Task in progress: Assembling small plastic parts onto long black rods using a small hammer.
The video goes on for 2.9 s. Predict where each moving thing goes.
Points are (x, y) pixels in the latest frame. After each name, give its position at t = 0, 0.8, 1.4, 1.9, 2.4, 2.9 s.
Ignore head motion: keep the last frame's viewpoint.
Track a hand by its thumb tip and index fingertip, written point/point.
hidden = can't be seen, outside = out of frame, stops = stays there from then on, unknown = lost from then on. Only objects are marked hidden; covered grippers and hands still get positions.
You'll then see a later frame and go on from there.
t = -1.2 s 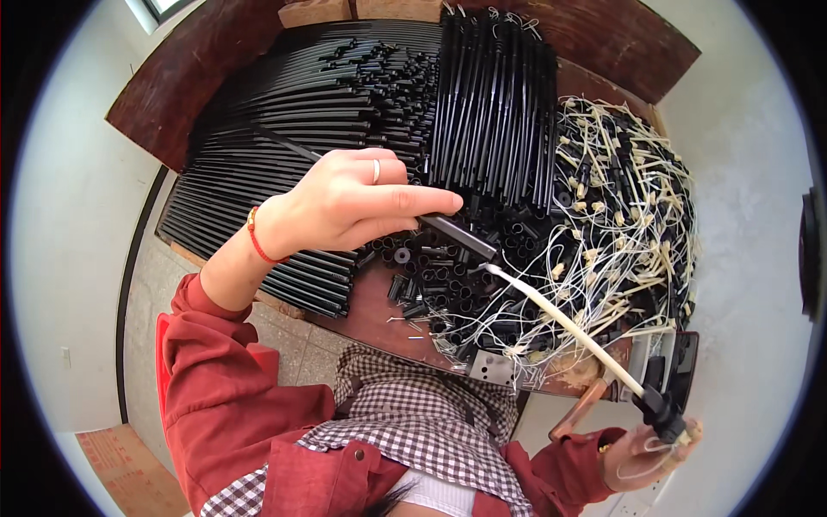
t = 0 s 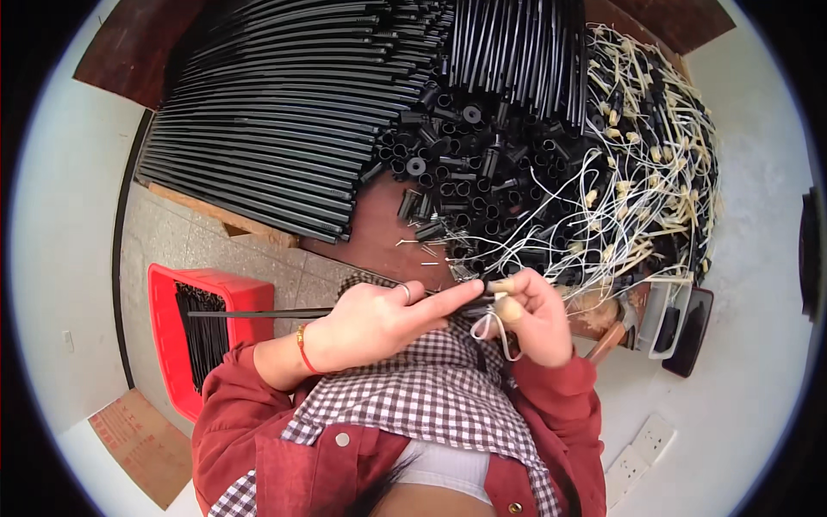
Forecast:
long black rod: (342, 313) (392, 332) (348, 321) (369, 327) (333, 341) (363, 306)
white cord insert with black plug: (501, 313) (493, 348) (423, 285) (464, 316) hidden hidden
black plastic sleeve cap: hidden hidden (435, 211) (478, 304) (422, 329) (512, 317)
left hand: (426, 321)/(455, 284) (404, 343)/(422, 323) (360, 328)/(355, 325) (380, 336)/(369, 324) (361, 350)/(349, 351) (434, 317)/(420, 308)
right hand: (500, 312)/(498, 290) (478, 370)/(481, 345) (441, 231)/(432, 215) (475, 282)/(462, 277) (433, 268)/(441, 266) (576, 318)/(584, 309)

